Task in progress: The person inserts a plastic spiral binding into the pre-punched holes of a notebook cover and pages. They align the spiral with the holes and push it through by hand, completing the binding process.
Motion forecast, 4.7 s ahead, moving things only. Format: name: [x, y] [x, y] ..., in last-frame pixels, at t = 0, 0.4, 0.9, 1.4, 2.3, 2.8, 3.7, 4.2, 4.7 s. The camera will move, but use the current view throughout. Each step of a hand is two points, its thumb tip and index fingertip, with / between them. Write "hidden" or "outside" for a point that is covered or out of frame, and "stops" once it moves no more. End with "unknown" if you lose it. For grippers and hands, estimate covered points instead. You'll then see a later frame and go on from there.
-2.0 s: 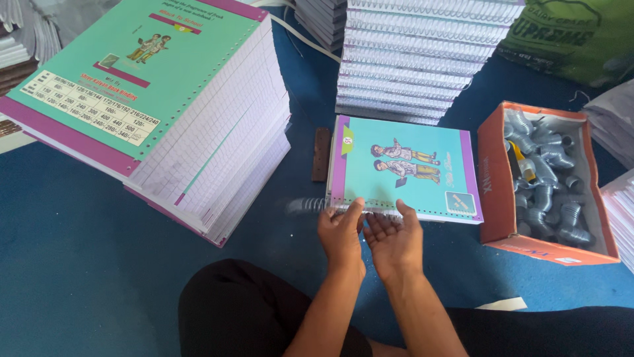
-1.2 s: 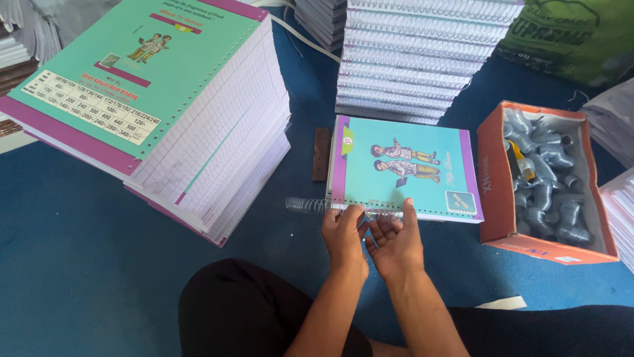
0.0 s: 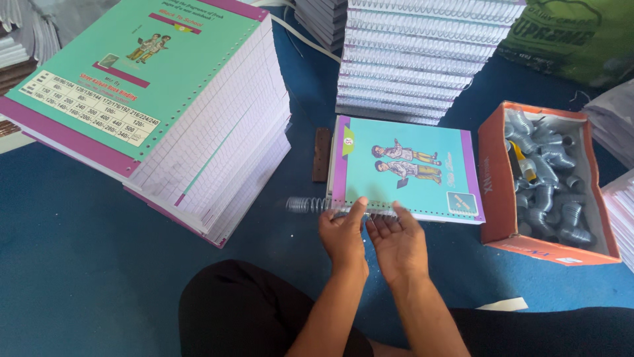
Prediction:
left hand: [361, 201]/[344, 202] [356, 204]/[337, 202] [360, 202]/[345, 200] [352, 200]/[335, 202] [343, 201]/[331, 198] [343, 203]/[336, 200] [337, 200]/[344, 206] [342, 206]/[344, 204] [336, 198]/[341, 204]
right hand: [398, 205]/[389, 205] [400, 204]/[388, 212] [396, 206]/[388, 206] [407, 205]/[391, 207] [397, 208]/[389, 209] [391, 206]/[381, 212] [393, 208]/[385, 211] [414, 202]/[391, 209] [418, 209]/[399, 212]

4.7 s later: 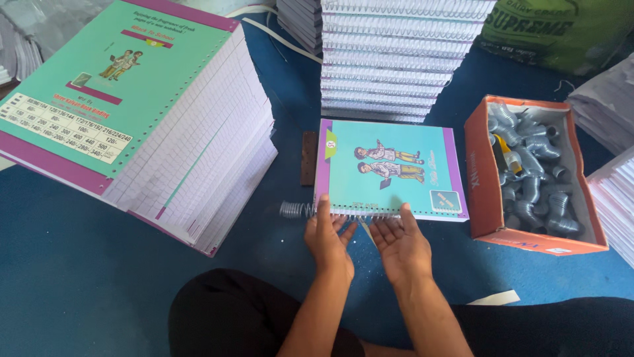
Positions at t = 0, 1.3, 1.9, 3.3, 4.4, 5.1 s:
right hand: [408, 207]/[391, 211] [388, 210]/[382, 206] [414, 206]/[388, 215] [392, 208]/[384, 210] [410, 205]/[388, 212] [406, 208]/[394, 216]

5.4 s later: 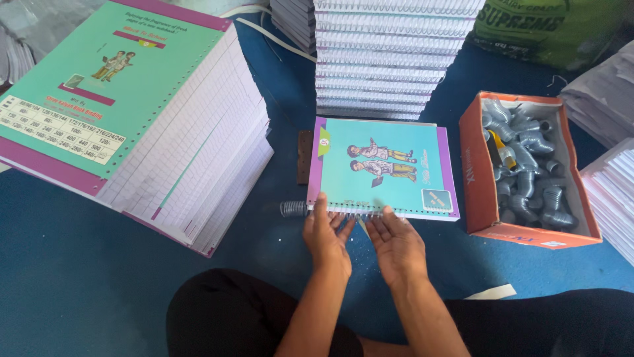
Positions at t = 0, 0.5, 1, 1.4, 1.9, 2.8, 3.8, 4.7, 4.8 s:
right hand: [391, 206]/[383, 205] [388, 206]/[381, 209] [415, 201]/[389, 212] [416, 204]/[399, 207] [398, 205]/[389, 210] [399, 207]/[390, 216] [422, 207]/[402, 212] [409, 210]/[396, 209] [404, 211]/[396, 207]

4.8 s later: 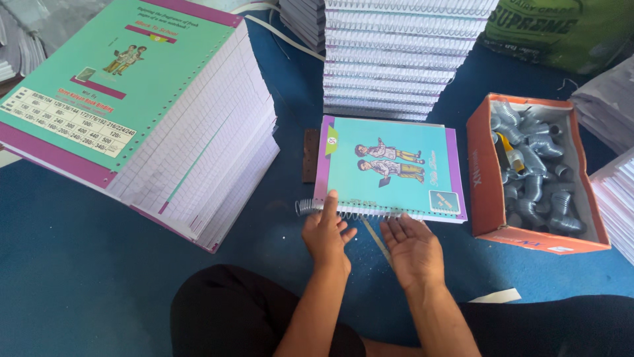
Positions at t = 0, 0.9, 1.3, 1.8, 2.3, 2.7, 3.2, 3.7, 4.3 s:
left hand: [333, 196]/[334, 211] [330, 196]/[333, 204] [332, 196]/[335, 207] [331, 197]/[337, 206] [324, 197]/[332, 200] [327, 195]/[335, 205] [332, 195]/[337, 207] [329, 201]/[331, 197] [323, 196]/[329, 196]
right hand: [409, 212]/[401, 208] [408, 210]/[400, 210] [426, 208]/[408, 208] [433, 206]/[410, 214] [415, 207]/[405, 211] [404, 214]/[399, 212] [404, 207]/[395, 216] [405, 211]/[398, 209] [429, 201]/[403, 213]

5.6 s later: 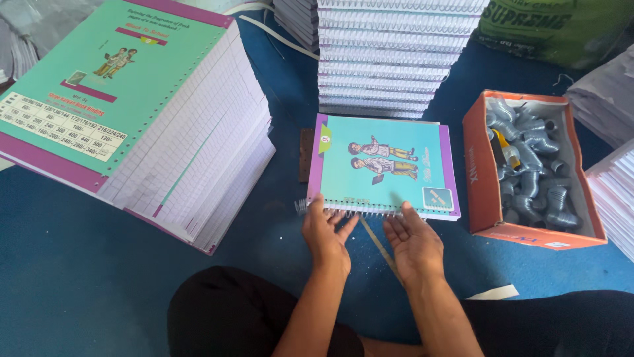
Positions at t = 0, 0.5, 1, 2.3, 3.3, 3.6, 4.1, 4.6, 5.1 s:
left hand: [319, 194]/[330, 198] [341, 200]/[340, 198] [322, 200]/[331, 200] [323, 194]/[328, 205] [322, 195]/[325, 205] [322, 195]/[328, 204] [330, 204]/[333, 203] [332, 200]/[333, 205] [333, 197]/[336, 207]
right hand: [408, 204]/[401, 207] [406, 205]/[397, 213] [407, 203]/[396, 211] [419, 206]/[407, 201] [403, 211]/[398, 207] [410, 209]/[401, 210] [438, 214]/[413, 208] [441, 208]/[415, 209] [438, 208]/[416, 207]

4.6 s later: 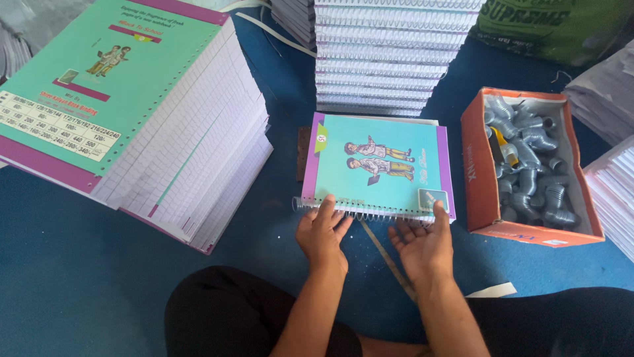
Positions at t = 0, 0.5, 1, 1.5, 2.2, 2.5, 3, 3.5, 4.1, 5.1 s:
left hand: [330, 198]/[331, 204] [332, 195]/[334, 206] [337, 196]/[335, 205] [329, 195]/[328, 209] [352, 201]/[345, 196] [323, 197]/[327, 200] [298, 196]/[316, 201] [317, 195]/[325, 202] [323, 198]/[328, 199] [322, 203]/[328, 203]
right hand: [439, 206]/[414, 207] [437, 206]/[415, 205] [416, 211]/[408, 206] [406, 211]/[400, 207] [403, 204]/[396, 212] [410, 209]/[403, 211] [444, 205]/[421, 212] [440, 206]/[423, 210] [431, 205]/[419, 217] [448, 208]/[428, 208]

